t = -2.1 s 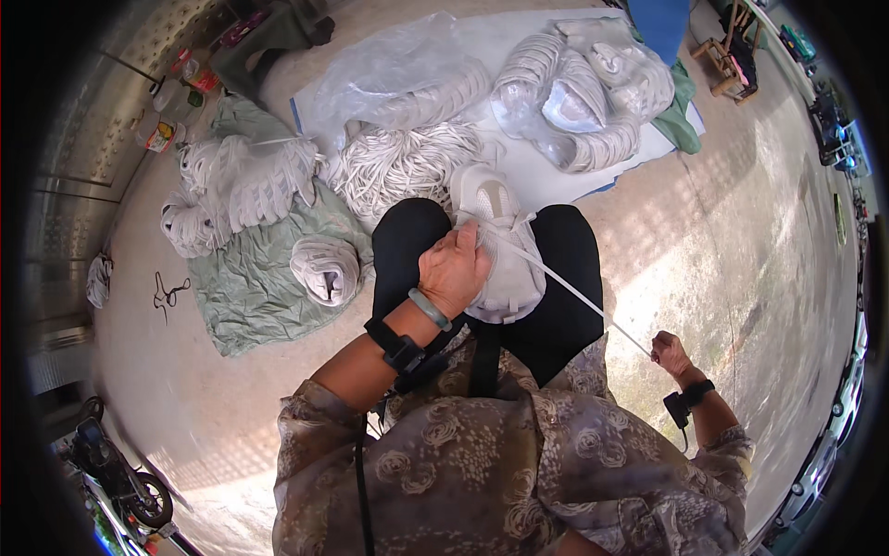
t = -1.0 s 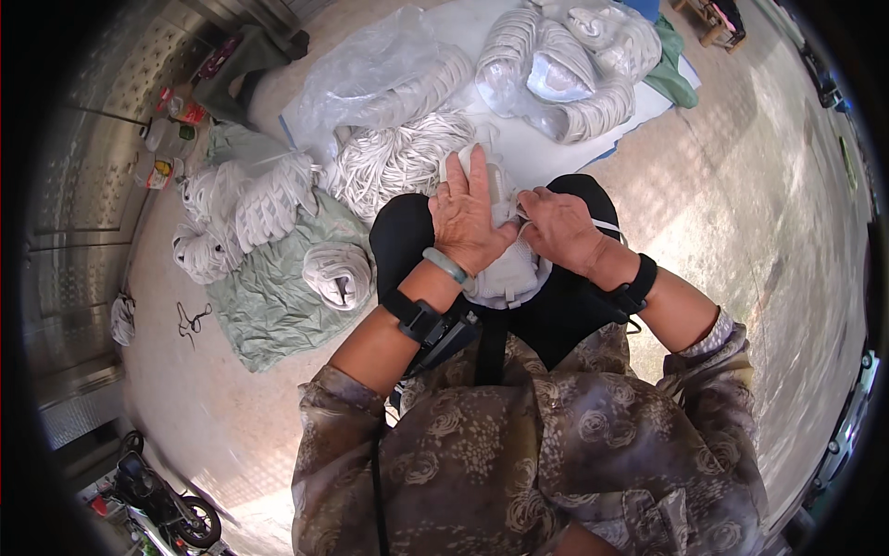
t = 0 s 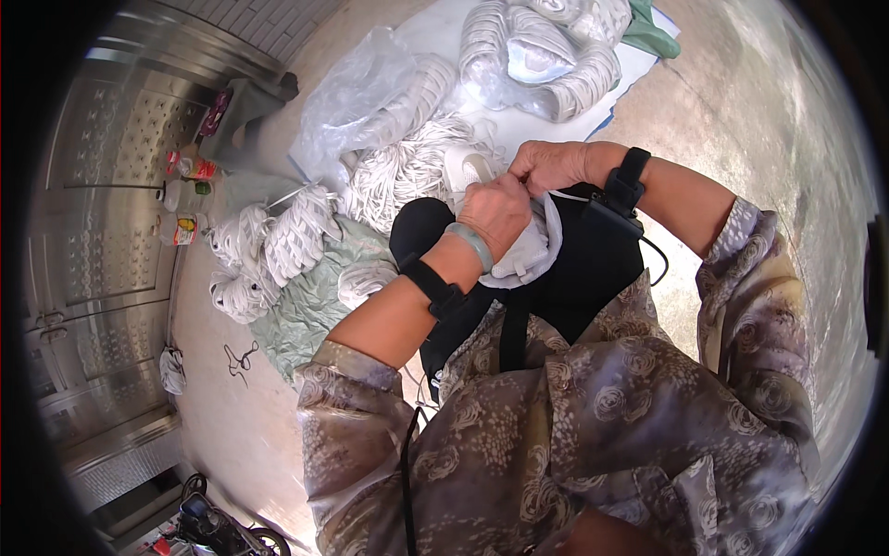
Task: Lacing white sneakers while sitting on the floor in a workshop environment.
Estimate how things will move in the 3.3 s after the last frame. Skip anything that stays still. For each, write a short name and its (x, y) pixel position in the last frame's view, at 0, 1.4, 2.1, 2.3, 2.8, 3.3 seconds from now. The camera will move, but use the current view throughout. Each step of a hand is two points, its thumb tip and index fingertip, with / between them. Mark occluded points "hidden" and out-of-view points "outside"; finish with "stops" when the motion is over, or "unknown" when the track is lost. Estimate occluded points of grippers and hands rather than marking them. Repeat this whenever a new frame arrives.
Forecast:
white sneaker: (507, 222) (493, 227) (493, 227) (493, 227) (493, 227) (488, 217)
white shoelace: (528, 192) (460, 197) (481, 193) (478, 197) (477, 200) (581, 219)
left hand: (506, 201)/(508, 196) (274, 237)/(298, 243) (488, 206)/(479, 180) (488, 214)/(482, 180) (506, 201)/(484, 141) (537, 265)/(537, 260)
right hand: (529, 196)/(512, 196) (541, 197)/(531, 198) (494, 195)/(487, 189) (492, 204)/(484, 196) (494, 191)/(491, 191) (694, 50)/(699, 52)

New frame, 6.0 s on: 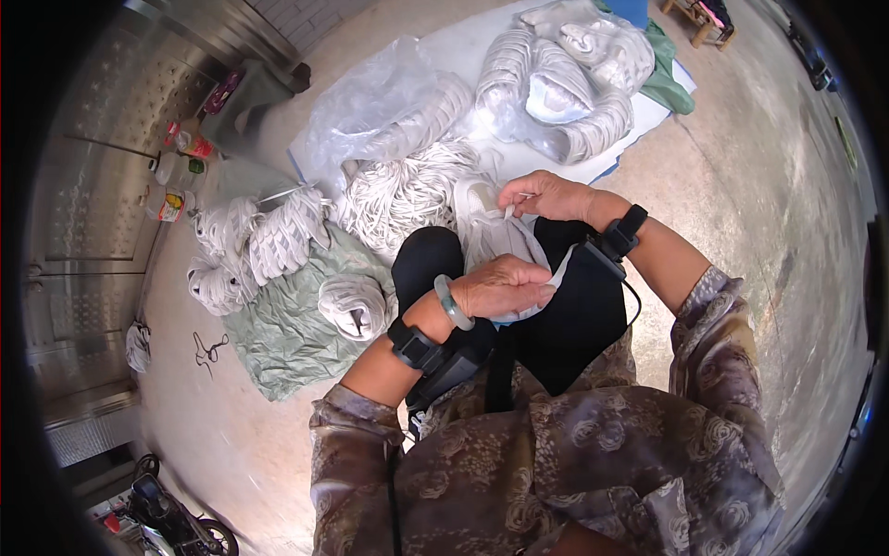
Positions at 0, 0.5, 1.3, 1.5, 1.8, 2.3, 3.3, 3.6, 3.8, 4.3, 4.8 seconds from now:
white shoelace: (514, 215) (509, 214) (506, 217) (502, 219) (506, 218) (512, 218) (511, 227) (507, 237) (503, 235) (495, 235) (495, 234)
left hand: (548, 293)/(535, 308) (549, 283)/(539, 303) (553, 284)/(544, 301) (555, 283)/(545, 300) (567, 286)/(549, 297) (579, 333)/(563, 328) (597, 313)/(605, 302) (435, 342)/(445, 319) (386, 343)/(389, 324) (451, 282)/(456, 244) (366, 301)/(369, 295)
right hand: (517, 213)/(504, 212) (504, 216)/(505, 209) (514, 213)/(511, 206) (514, 210)/(512, 207) (503, 198)/(508, 196) (492, 210)/(508, 204) (545, 272)/(531, 263) (654, 246)/(660, 255) (663, 254)/(667, 261) (573, 244)/(559, 225) (673, 232)/(671, 227)

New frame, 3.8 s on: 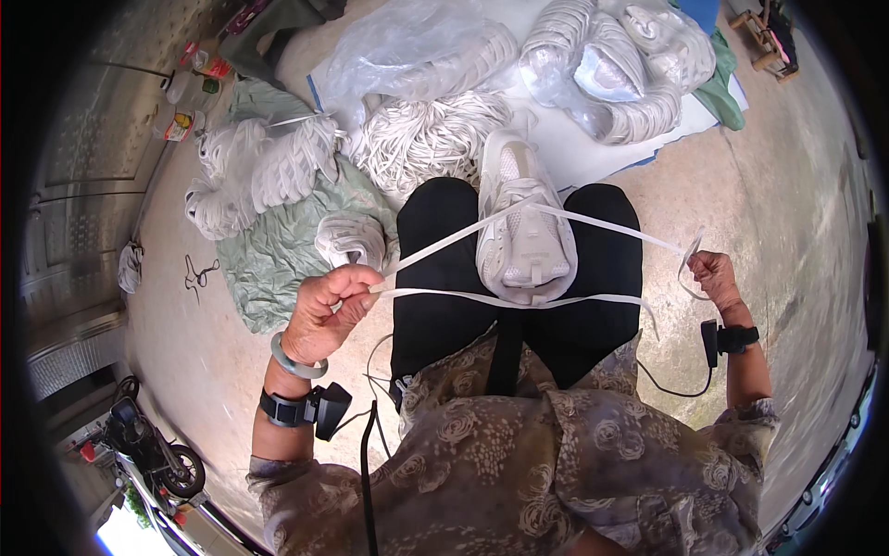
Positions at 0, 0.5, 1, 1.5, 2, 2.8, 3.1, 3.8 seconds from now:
left hand: (379, 303)/(385, 283) (462, 245)/(475, 204) (364, 249)/(369, 243) (206, 290)/(206, 290) (196, 280)/(207, 299) (500, 178)/(503, 198) (500, 195)/(501, 197) (487, 189)/(487, 179)
right hand: (685, 262)/(687, 271) (603, 232)/(593, 208) (702, 244)/(700, 238) unknown

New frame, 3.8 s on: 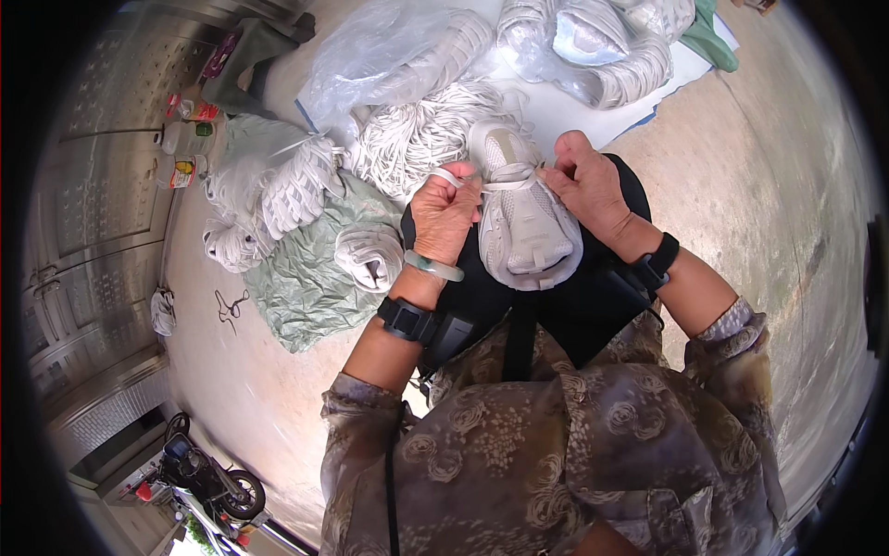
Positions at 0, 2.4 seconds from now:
white shoelace: (508, 183) (533, 194)
left hand: (478, 182)/(476, 172) (482, 207)/(487, 188)
right hand: (547, 172)/(555, 155) (683, 250)/(692, 253)

